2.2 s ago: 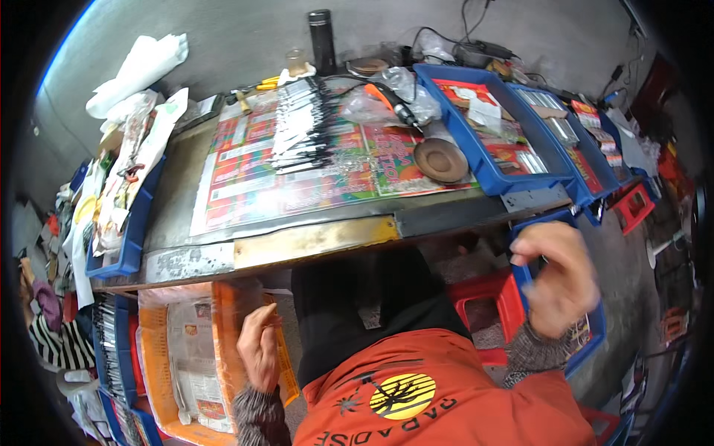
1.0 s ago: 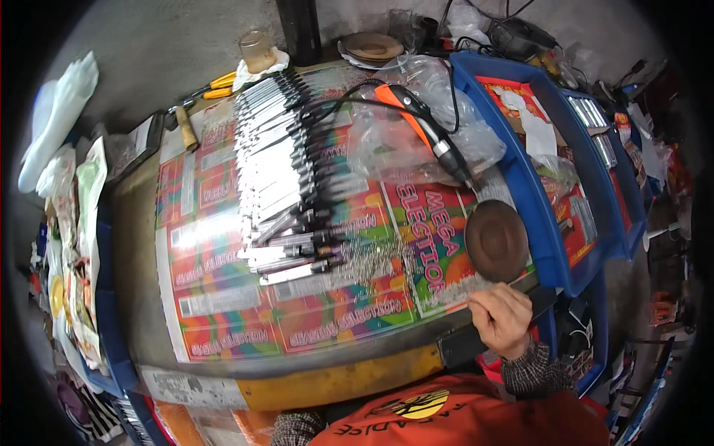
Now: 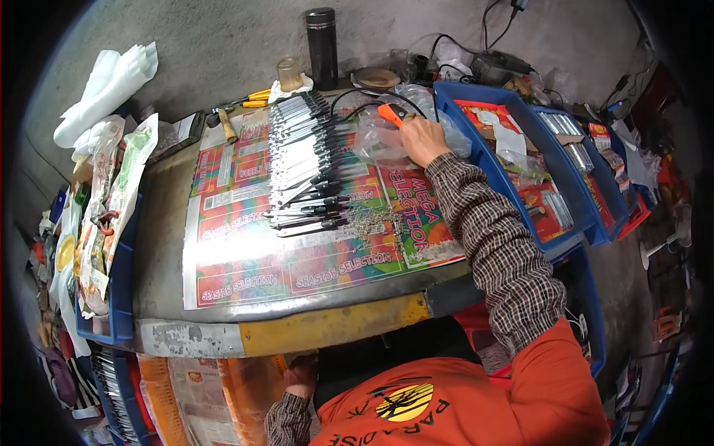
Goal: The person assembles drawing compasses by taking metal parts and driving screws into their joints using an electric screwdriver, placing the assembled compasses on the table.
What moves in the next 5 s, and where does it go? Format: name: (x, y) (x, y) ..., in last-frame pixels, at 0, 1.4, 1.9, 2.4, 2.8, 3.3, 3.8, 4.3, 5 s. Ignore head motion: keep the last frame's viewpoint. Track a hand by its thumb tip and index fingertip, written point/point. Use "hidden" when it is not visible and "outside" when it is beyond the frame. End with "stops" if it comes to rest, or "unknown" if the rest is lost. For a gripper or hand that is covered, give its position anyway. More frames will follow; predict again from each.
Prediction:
orange and black electric screwdriver: (404, 120) (505, 193) (495, 196) (500, 199) (494, 203) (482, 211) (468, 218) (470, 230) (463, 250)
silver compass with black head: hidden hidden hidden hidden (299, 183) (319, 251) (325, 286) (361, 305) (362, 311)
left hand: (315, 364)/(314, 356) (295, 213)/(295, 205) (306, 188)/(305, 179) (295, 185)/(295, 184) (301, 185)/(299, 177) (320, 252)/(322, 243) (333, 290)/(330, 278) (355, 314)/(361, 302) (357, 316)/(360, 309)
right hand: (407, 129)/(410, 125) (457, 218)/(461, 186) (440, 223)/(447, 191) (450, 216)/(457, 186) (447, 213)/(456, 184) (430, 217)/(442, 187) (422, 218)/(428, 195) (449, 224)/(449, 201) (492, 246)/(448, 224)

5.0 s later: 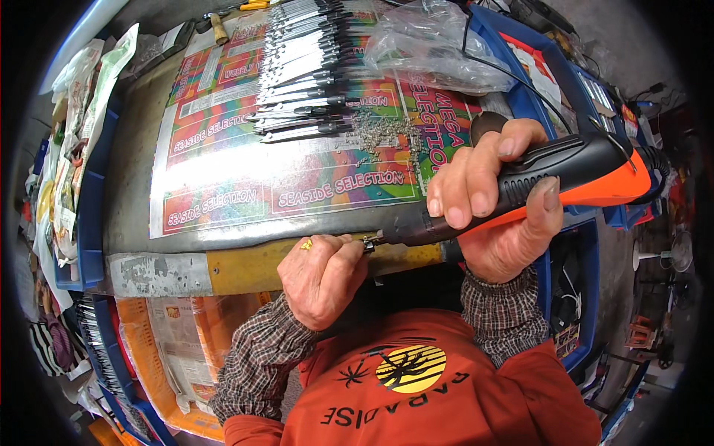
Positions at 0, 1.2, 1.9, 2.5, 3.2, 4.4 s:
orange and black electric screwdriver: (533, 184) (517, 159) (536, 192) (539, 198) (559, 214) (558, 263)
silver compass with black head: (359, 244) (365, 243) (358, 243) (361, 241) (364, 237) (338, 278)
left hand: (353, 250)/(358, 242) (353, 252)/(365, 235) (353, 246)/(353, 244) (351, 252)/(363, 232) (349, 249)/(361, 233) (340, 283)/(342, 262)
right hand: (571, 189)/(509, 143) (474, 145)/(483, 121) (562, 203)/(518, 150) (589, 207)/(525, 151) (590, 222)/(535, 169) (551, 294)/(520, 183)

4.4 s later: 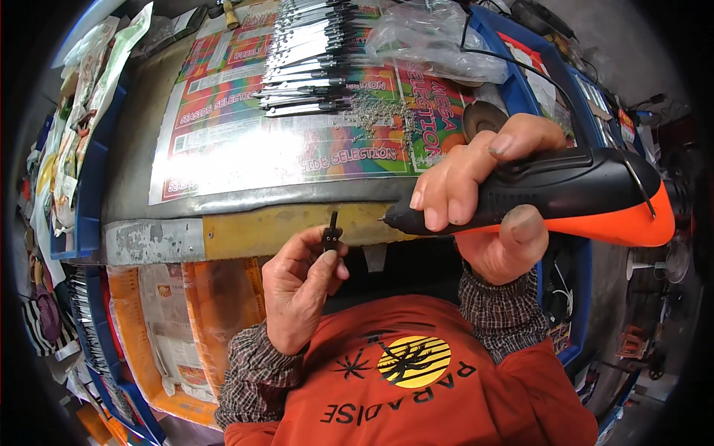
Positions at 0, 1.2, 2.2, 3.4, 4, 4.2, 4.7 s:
orange and black electric screwdriver: (541, 197) (422, 237) (367, 226) (361, 248) (321, 245) (318, 239) (313, 252)
left hand: (332, 250)/(336, 231) (337, 254)/(343, 259) (342, 254)/(346, 258) (344, 255)/(348, 259) stops
right hand: (536, 219)/(500, 131) (414, 299)/(378, 179) (333, 274)/(338, 191) (383, 343)/(330, 216) (305, 320)/(304, 210) (300, 305)/(304, 200) (296, 332)/(302, 216)

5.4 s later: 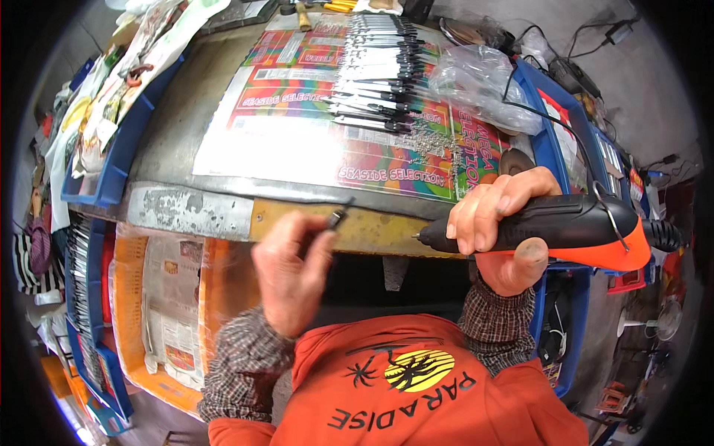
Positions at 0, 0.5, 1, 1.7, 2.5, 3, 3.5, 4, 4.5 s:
orange and black electric screwdriver: (541, 229) (558, 203) (567, 200) (560, 181) (554, 174) (550, 195) (548, 199) (555, 202) (563, 210)
silver compass with black head: (327, 226) (261, 150) (244, 169) stops
silver compass with black head: hidden hidden (362, 129) (377, 138) (383, 197) (408, 222) stops
left hand: (326, 234)/(323, 229) (263, 150)/(269, 140) (363, 135)/(362, 129) (375, 144)/(377, 136) (389, 202)/(397, 183) (397, 229)/(412, 216) (400, 227)/(407, 217) (400, 224)/(417, 209) (398, 227)/(417, 213)
right hand: (542, 256)/(507, 199) (523, 216)/(517, 179) (539, 205)/(526, 177) (528, 162)/(535, 151) (535, 158)/(533, 146) (593, 210)/(549, 167) (588, 226)/(547, 173) (584, 221)/(547, 175) (596, 230)/(557, 178)

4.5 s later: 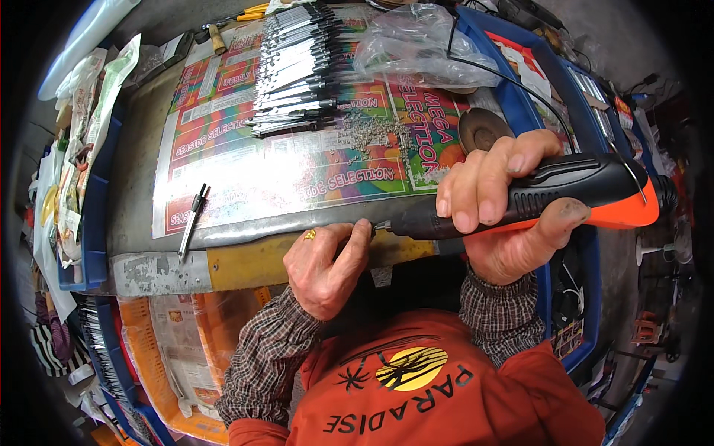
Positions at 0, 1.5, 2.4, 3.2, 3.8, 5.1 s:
orange and black electric screwdriver: (535, 198) (535, 238) (473, 281) (459, 281) hidden (416, 292)
silver compass with black head: (366, 230) (339, 261) (347, 292) (350, 282) stops
left hand: (355, 237)/(367, 222) (345, 268)/(343, 250) (350, 283)/(355, 278) (356, 278)/(358, 274) stops
right hand: (587, 222)/(520, 151) (600, 290)/(529, 201) (501, 344)/(440, 242) (502, 349)/(434, 251) unknown

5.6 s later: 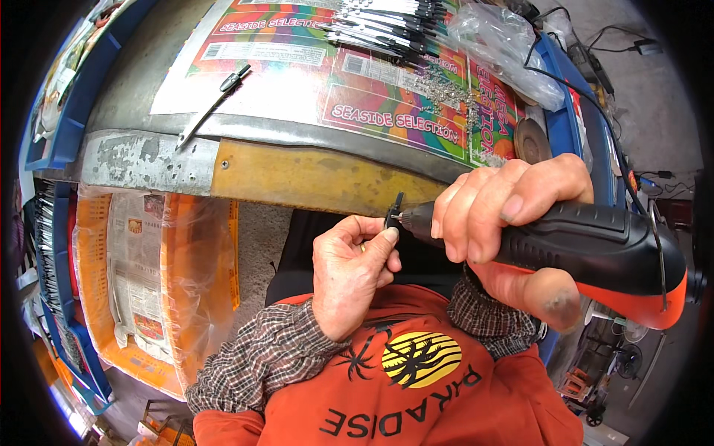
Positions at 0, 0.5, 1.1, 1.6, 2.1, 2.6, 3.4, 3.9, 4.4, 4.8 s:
orange and black electric screwdriver: (552, 243) (549, 235) (557, 245) (588, 253) (610, 227) (606, 210) (599, 203) (597, 202) (597, 199) (601, 196)
silver compass with black head: (390, 224) (389, 224) (388, 224) (305, 168) (241, 86) (260, 67) stops
silver compass with black head: hidden hidden hidden hidden (378, 51) (378, 51) (385, 51) (380, 55) (381, 55) (387, 64)
left hand: (393, 230)/(392, 229) (393, 231)/(391, 231) (392, 228)/(390, 229) (293, 174)/(295, 160) (215, 100)/(223, 83) (356, 47)/(371, 36) (378, 62)/(390, 53) (380, 74)/(385, 65) (390, 80)/(388, 66) (385, 77)/(384, 63)
right hand: (556, 345)/(523, 215) (537, 327)/(495, 192) (519, 328)/(494, 189) (594, 331)/(573, 221) (593, 251)/(564, 178) (590, 226)/(562, 171) (581, 212)/(556, 167) (576, 209)/(554, 167) (575, 206)/(554, 164) (585, 199)/(557, 159)

